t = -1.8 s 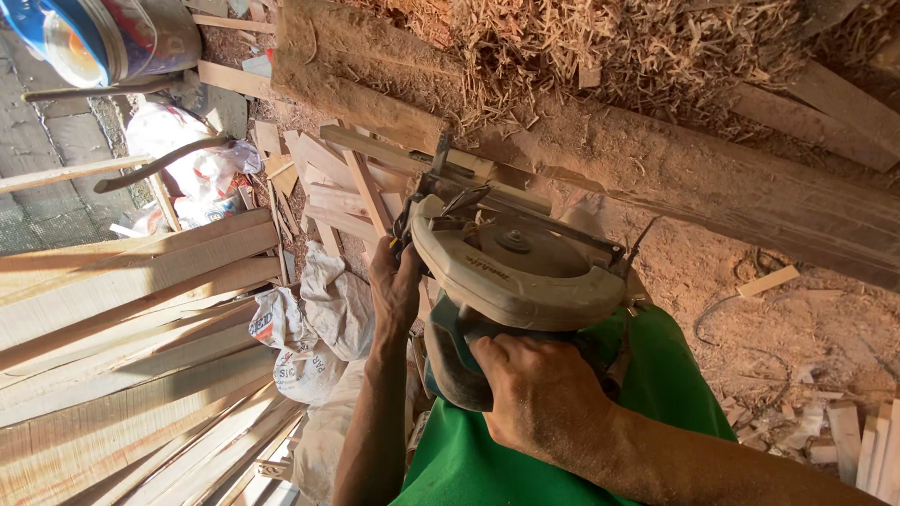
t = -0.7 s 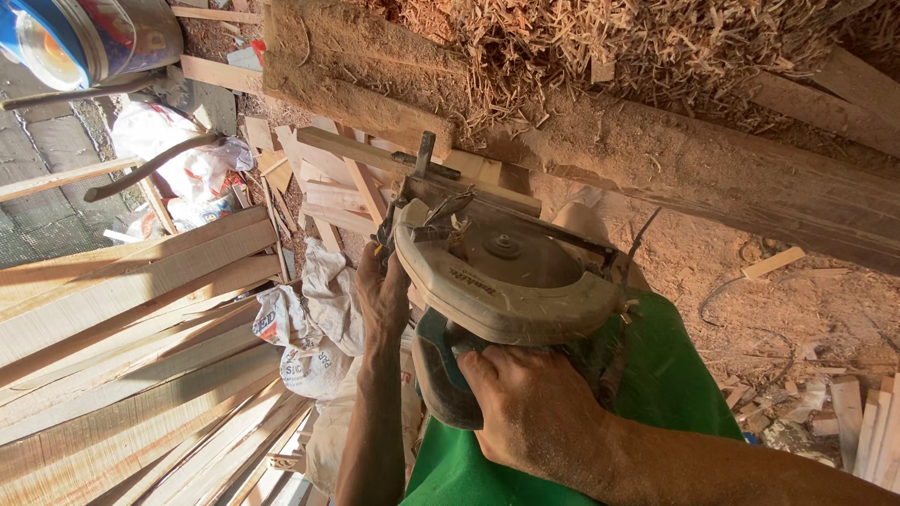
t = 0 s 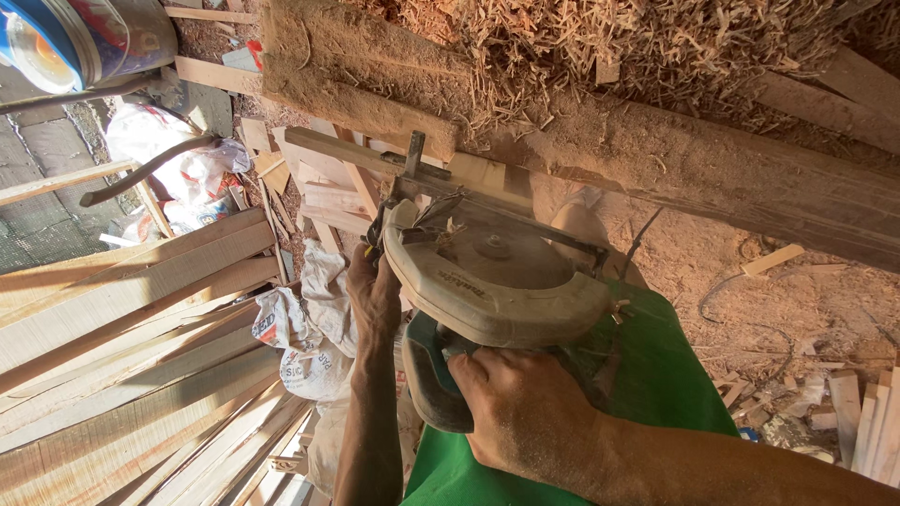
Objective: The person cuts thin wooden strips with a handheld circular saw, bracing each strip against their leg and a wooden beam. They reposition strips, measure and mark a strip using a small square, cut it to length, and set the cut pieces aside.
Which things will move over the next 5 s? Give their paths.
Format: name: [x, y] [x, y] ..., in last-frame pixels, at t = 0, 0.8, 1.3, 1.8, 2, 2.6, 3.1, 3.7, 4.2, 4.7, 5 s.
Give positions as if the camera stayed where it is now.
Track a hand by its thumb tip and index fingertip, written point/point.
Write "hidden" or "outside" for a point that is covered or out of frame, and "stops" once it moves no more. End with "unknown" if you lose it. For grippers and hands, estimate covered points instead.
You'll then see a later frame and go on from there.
handheld circular saw: [488, 281] [471, 276] [389, 248] [449, 299] [540, 290] [549, 258] [504, 282] [475, 278] [464, 279] [448, 276] [433, 272]
left hand: [389, 249]/[393, 250] [373, 244]/[379, 244] [296, 226]/[300, 214] [342, 299]/[329, 273] [428, 252]/[419, 231] [442, 231]/[442, 223] [411, 253]/[410, 247] [386, 256]/[383, 248] [379, 260]/[374, 245] [367, 257]/[360, 243] [351, 255]/[346, 239]
right hand: [487, 416]/[469, 375] [463, 401]/[446, 357] [386, 389]/[379, 336] [491, 442]/[463, 383] [544, 410]/[538, 355] [544, 384]/[537, 325] [518, 396]/[512, 376] [478, 395]/[481, 368] [472, 392]/[469, 371] [451, 388]/[451, 366] [426, 416]/[430, 360]

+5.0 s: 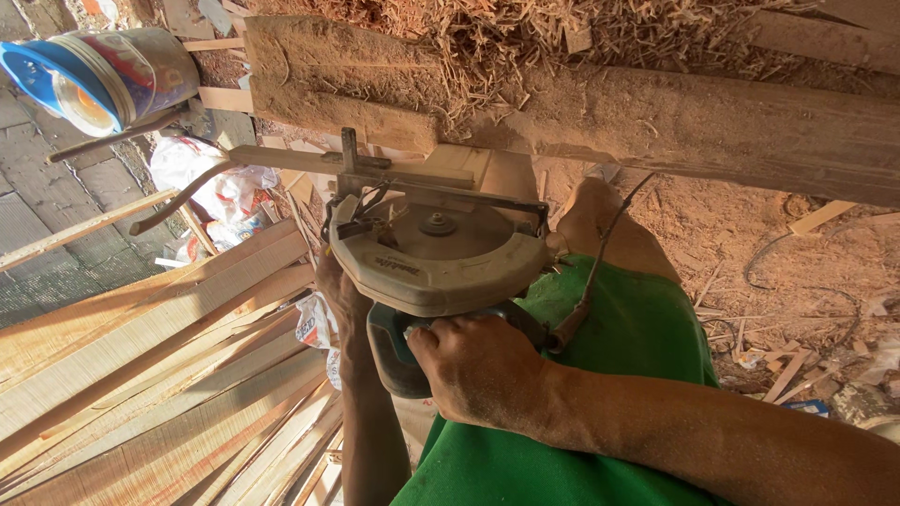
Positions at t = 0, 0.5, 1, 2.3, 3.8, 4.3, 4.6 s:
handheld circular saw: [435, 260] [328, 234] [537, 252] [743, 281] [731, 239] [597, 247] [550, 235]
short wooden board with slotted ends: [458, 163] [458, 163] hidden [486, 227] [459, 165] [434, 169] [434, 169]
left hand: [357, 252]/[353, 238] [270, 236]/[269, 230] [407, 201]/[414, 181] [458, 250]/[464, 217] [438, 147]/[450, 129] [422, 195]/[400, 171] [448, 214]/[447, 215]
right hand: [432, 402]/[430, 347] [336, 345]/[330, 325] [562, 353]/[554, 311] [704, 360]/[725, 338] [697, 338]/[714, 307] [592, 345]/[585, 304] [561, 355]/[544, 302]

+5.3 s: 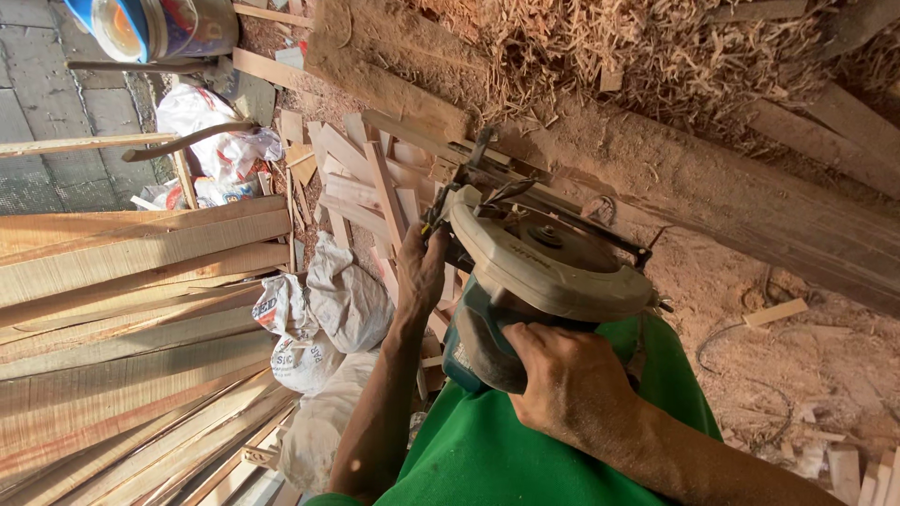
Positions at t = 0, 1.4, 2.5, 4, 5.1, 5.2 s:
handheld circular saw: [534, 270] [493, 275] [478, 271] [431, 278] [531, 270] [527, 270]
left hand: [438, 231]/[444, 230] [403, 235]/[409, 235] [391, 231]/[398, 232] [329, 264]/[330, 253] [436, 230]/[443, 231] [434, 230]/[439, 232]
right hand: [513, 384]/[510, 330] [478, 385]/[463, 343] [457, 379]/[444, 337] [457, 406]/[431, 354] [515, 392]/[505, 324] [516, 384]/[505, 332]

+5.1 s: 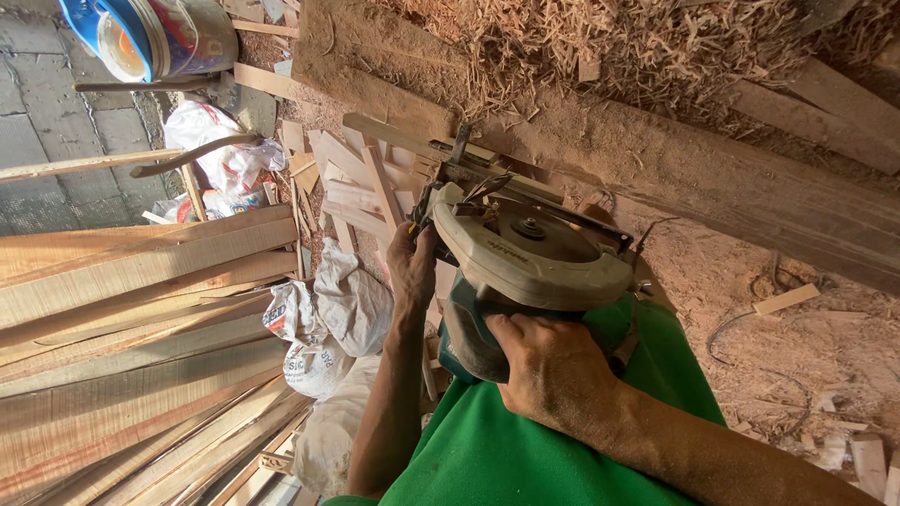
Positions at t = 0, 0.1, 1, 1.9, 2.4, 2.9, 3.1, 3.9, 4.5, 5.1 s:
handheld circular saw: [522, 261] [519, 262] [467, 260] [412, 238] [329, 226] [642, 244] [746, 215] [776, 149] [768, 160] [780, 154]
short wooden board with slotted ends: [447, 159] [447, 159] [447, 159] [447, 159] [447, 159] [447, 159] [448, 139] [484, 158] [507, 157] [512, 150]
left hand: [428, 227]/[435, 228] [426, 227]/[432, 229] [381, 232]/[386, 226] [336, 219]/[339, 210] [249, 232]/[245, 222] [480, 159]/[421, 142] [485, 104]/[426, 111] [517, 159]/[465, 144] [550, 139]/[492, 123] [562, 130]/[522, 125]
right hand: [508, 383]/[495, 316] [509, 375]/[496, 324] [459, 360]/[454, 336] [392, 342]/[393, 310] [379, 344]/[344, 298] [643, 312]/[658, 278] [740, 270]/[766, 232] [803, 197]/[816, 172] [785, 174]/[845, 143] [831, 186]/[899, 149]

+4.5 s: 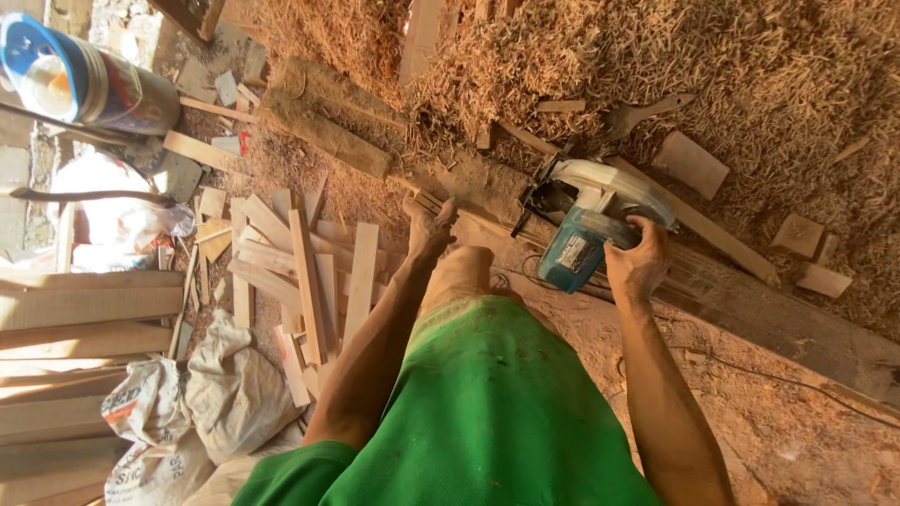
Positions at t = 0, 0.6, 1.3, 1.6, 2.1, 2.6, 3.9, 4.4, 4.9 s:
handheld circular saw: [591, 218] [598, 217] [605, 220] [598, 217] [582, 205] [570, 210] stops
short wooden board with slotted ends: [427, 204] [436, 197] [444, 200] [437, 198] [403, 251] [291, 310] stops
long pale wooden strip: hidden hidden hidden hidden hidden hidden outside outside [405, 208]
wooden marking gauge: [560, 105] [560, 105] [560, 105] [560, 105] [560, 105] [560, 105] [512, 87] [564, 92] [473, 162]
left hand: [459, 197]/[416, 188] [467, 188]/[439, 190] [468, 192]/[421, 182] [463, 188]/[417, 184] [397, 271]/[381, 273] [312, 382]/[280, 402] [465, 61]/[457, 81] [429, 91]/[423, 96] [466, 318]/[445, 317]
right hand: [605, 238]/[630, 216] [630, 246]/[656, 223] [620, 255]/[669, 232] [613, 253]/[648, 230] [603, 255]/[617, 216] [543, 214]/[536, 182] [513, 108]/[507, 104] [548, 115]/[577, 83] [480, 176]/[479, 137]

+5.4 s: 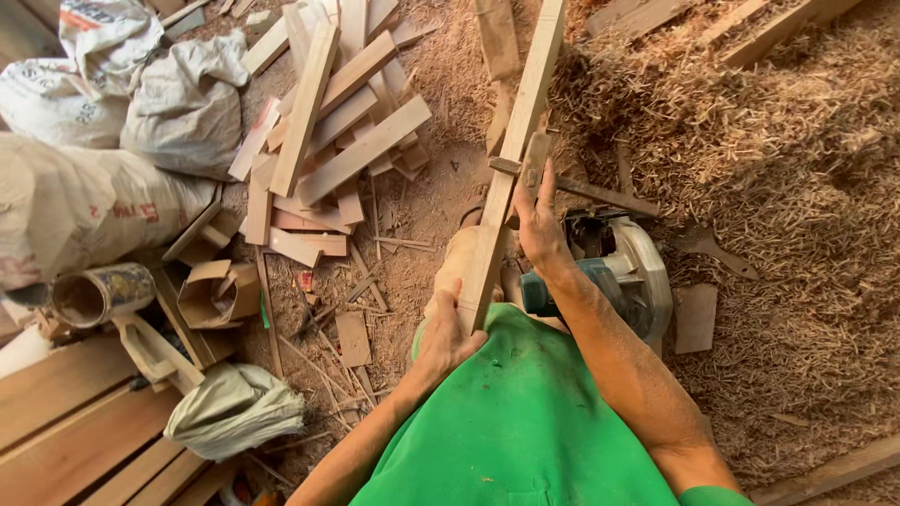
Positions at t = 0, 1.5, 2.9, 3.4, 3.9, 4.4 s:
long pale wooden strip: [512, 157] [540, 205] [529, 218] [530, 220] [524, 206] [529, 169]
wooden marking gauge: [536, 171] [590, 150] [557, 51] [557, 71] [555, 32] [570, 282]
left hand: [480, 332]/[452, 285] [521, 247]/[525, 231] [521, 276]/[514, 250] [521, 282]/[512, 255] [514, 263]/[506, 242] [527, 207]/[519, 190]
right hand: [521, 185]/[548, 159] [598, 150]/[588, 127] [547, 35]/[569, 26] [549, 62]/[571, 52] [545, 6]/outside [562, 304]/[591, 255]

